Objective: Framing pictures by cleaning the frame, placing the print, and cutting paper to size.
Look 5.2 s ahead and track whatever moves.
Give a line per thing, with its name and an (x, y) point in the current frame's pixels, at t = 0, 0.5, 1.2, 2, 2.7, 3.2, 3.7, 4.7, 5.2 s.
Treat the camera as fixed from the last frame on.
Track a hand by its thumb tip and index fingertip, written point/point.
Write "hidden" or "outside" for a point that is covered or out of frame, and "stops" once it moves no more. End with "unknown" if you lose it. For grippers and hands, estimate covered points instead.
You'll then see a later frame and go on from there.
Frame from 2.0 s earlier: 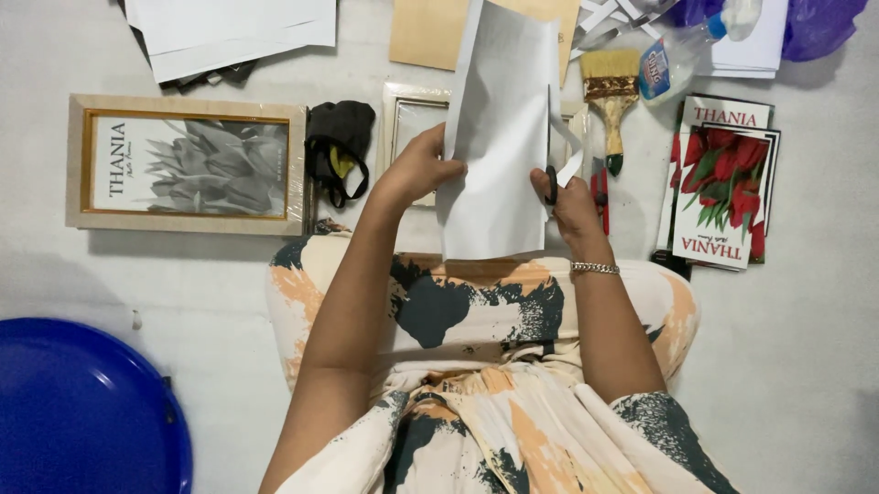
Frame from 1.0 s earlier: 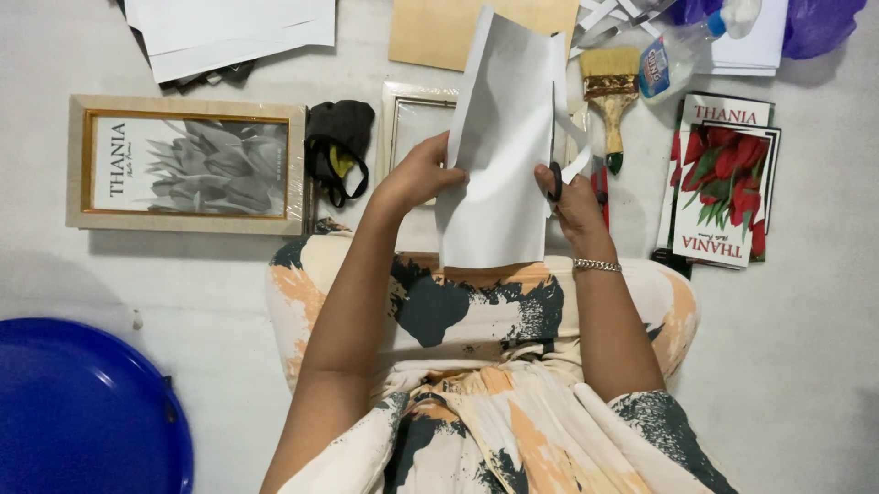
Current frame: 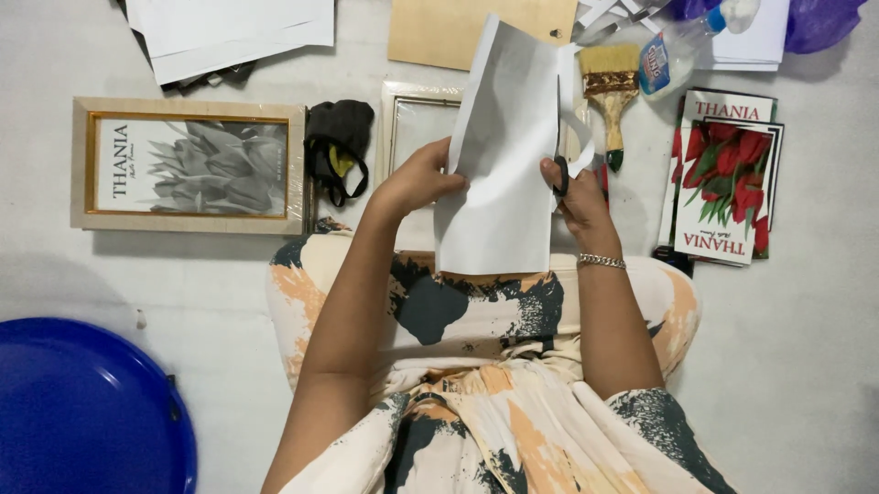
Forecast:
white paper sheet: (504, 151) (504, 159) (503, 164) (505, 164) (504, 169) (512, 167) (528, 127) (459, 65) (448, 93)
black-handled scissors: (560, 145) (563, 143) (566, 142) (568, 141) (568, 140) (579, 134) (590, 75) (621, 74) outside
white paper strip: (580, 130) (582, 126) (584, 125) (588, 120) (588, 119) (600, 119) (625, 81) (676, 14) hidden
left hand: (456, 190)/(468, 153) (453, 196)/(470, 159) (451, 197)/(468, 162) (456, 200)/(471, 168) (456, 202)/(472, 174) (463, 196)/(476, 170) (494, 154)/(487, 125) (444, 102)/(430, 95) (436, 118)/(415, 117)
right hand: (546, 167)/(552, 176) (553, 163)/(554, 171) (553, 162)/(556, 172) (553, 158)/(557, 170) (553, 155)/(558, 172) (559, 145)/(575, 172) (569, 87)/(592, 110) (606, 82)/(635, 105) (618, 29)/(636, 22)

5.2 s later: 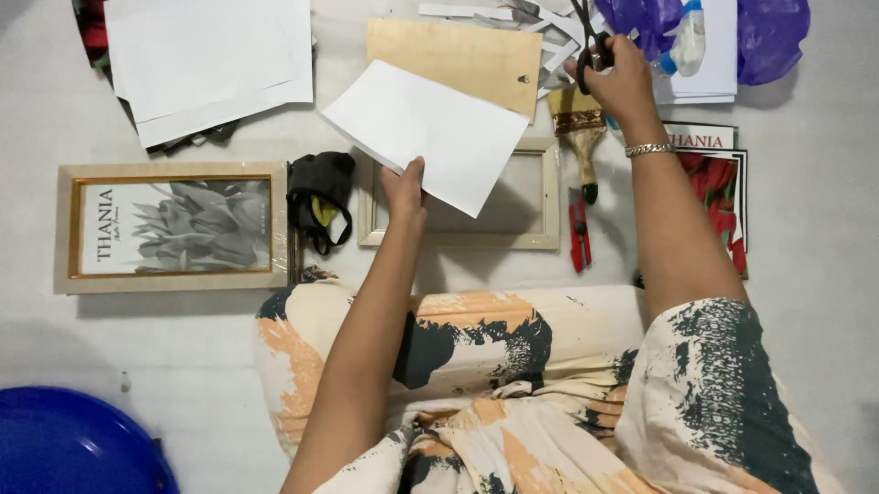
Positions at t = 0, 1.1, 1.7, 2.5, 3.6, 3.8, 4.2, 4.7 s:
white paper sheet: (429, 134) (493, 170) (521, 186) (376, 114) (340, 92) (341, 92) (380, 101) (387, 107)
black-handled scissors: (589, 36) (622, 112) (591, 114) (519, 187) (502, 191) (491, 201) (493, 199) (494, 194)
left hand: (419, 158)/(399, 158) (309, 171)/(372, 155) (444, 227)/(450, 189) (396, 160)/(384, 155) (355, 133)/(342, 133) (351, 130)/(336, 131) (382, 138)/(367, 135) (387, 141)/(372, 137)
right hand: (579, 70)/(595, 63) (590, 159)/(599, 133) (578, 163)/(588, 127) (498, 213)/(513, 210) (486, 224)/(493, 219) (482, 219)/(489, 231) stops

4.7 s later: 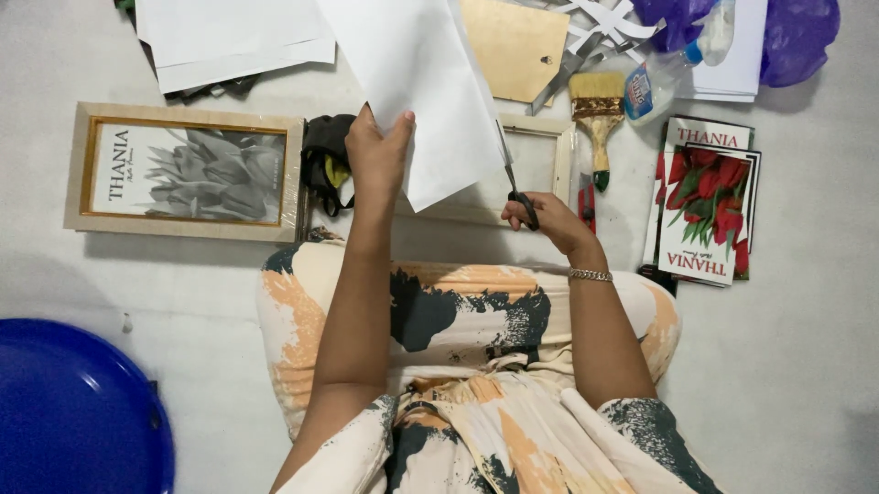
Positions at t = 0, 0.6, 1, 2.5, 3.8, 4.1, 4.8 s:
white paper sheet: (415, 82) (410, 85) (408, 86) (429, 91) (445, 100) (453, 107) (452, 110)
black-handled scissors: (514, 185) (514, 186) (515, 185) (523, 183) (525, 176) stops
left hand: (411, 118)/(395, 113) (404, 119)/(390, 111) (404, 119)/(391, 110) (437, 152)/(415, 136) (450, 163)/(428, 144) (456, 171)/(435, 151) (455, 175)/(437, 152)
right hand: (504, 205)/(506, 219) (504, 205)/(511, 221) (505, 206)/(515, 220) (513, 204)/(522, 217) (515, 196)/(523, 213) (520, 194)/(532, 210) (519, 193)/(529, 209)

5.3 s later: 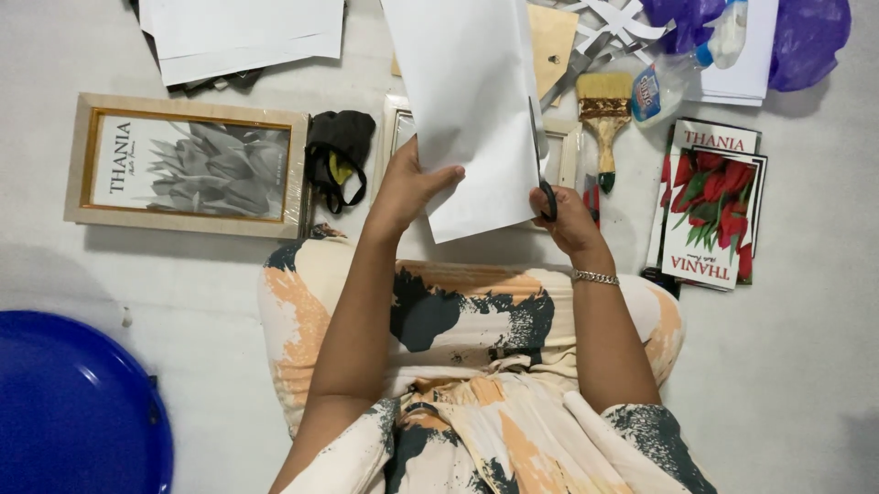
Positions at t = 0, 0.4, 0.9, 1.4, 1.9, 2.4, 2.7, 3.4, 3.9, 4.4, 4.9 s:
white paper sheet: (467, 110) (467, 110) (476, 116) (475, 116) (487, 125) (486, 126) (494, 136) (495, 139) (500, 148) (500, 148) (505, 158)
black-handled scissors: (540, 166) (537, 166) (542, 166) (541, 166) (548, 163) (548, 164) (553, 160) (554, 161) (561, 158) (557, 159) (565, 155)
white paper strip: hidden hidden hidden hidden (552, 128) (552, 129) (560, 131) (560, 133) (569, 131) (568, 131) (576, 129)
left hand: (468, 179)/(450, 153) (466, 180)/(449, 154) (469, 189)/(454, 159) (469, 188)/(454, 159) (473, 201)/(462, 169) (475, 202)/(463, 172) (477, 213)/(469, 185) (477, 215)/(468, 187) (478, 224)/(470, 193) (477, 224)/(471, 195) (477, 232)/(474, 205)
right hand: (530, 188)/(540, 206) (527, 188)/(539, 207) (532, 183)/(547, 206) (535, 186)/(540, 205) (540, 177)/(547, 202) (541, 182)/(544, 202) (549, 181)/(547, 199) (548, 180)/(542, 197) (555, 178)/(544, 194) (553, 177)/(544, 195) (558, 171)/(547, 192)

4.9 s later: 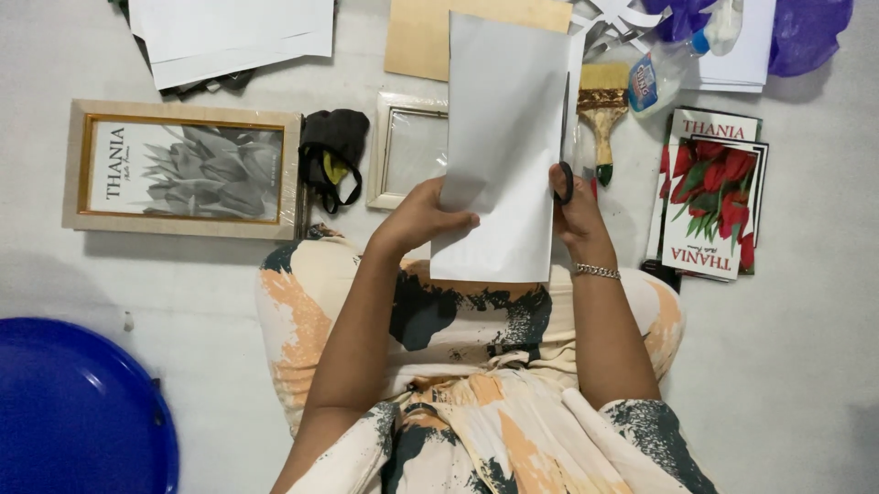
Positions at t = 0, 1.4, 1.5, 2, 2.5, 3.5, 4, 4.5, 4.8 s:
white paper sheet: (501, 152) (506, 173) (507, 174) (506, 183) (497, 189) (383, 135) (388, 125) (382, 121) (381, 130)
black-handled scissors: (563, 147) (567, 145) (567, 146) (566, 146) (558, 150) (535, 156) (567, 48) (632, 61) (653, 172)
white paper strip: (573, 121) (580, 123) (580, 124) (576, 128) (567, 134) (557, 119) outside hidden hidden
left hand: (474, 229)/(471, 201) (472, 244)/(473, 215) (473, 243)/(473, 215) (467, 248)/(470, 220) (462, 249)/(463, 220) (409, 158)/(397, 160) (411, 152)/(400, 156) (399, 151)/(398, 160) (396, 162)/(387, 168)
right hand: (556, 163)/(545, 185) (563, 165)/(554, 185) (562, 164)/(552, 184) (563, 164)/(552, 181) (554, 161)/(548, 185) (542, 181)/(557, 164) (581, 78)/(591, 48) (631, 87)/(652, 82) (634, 193)/(659, 202)

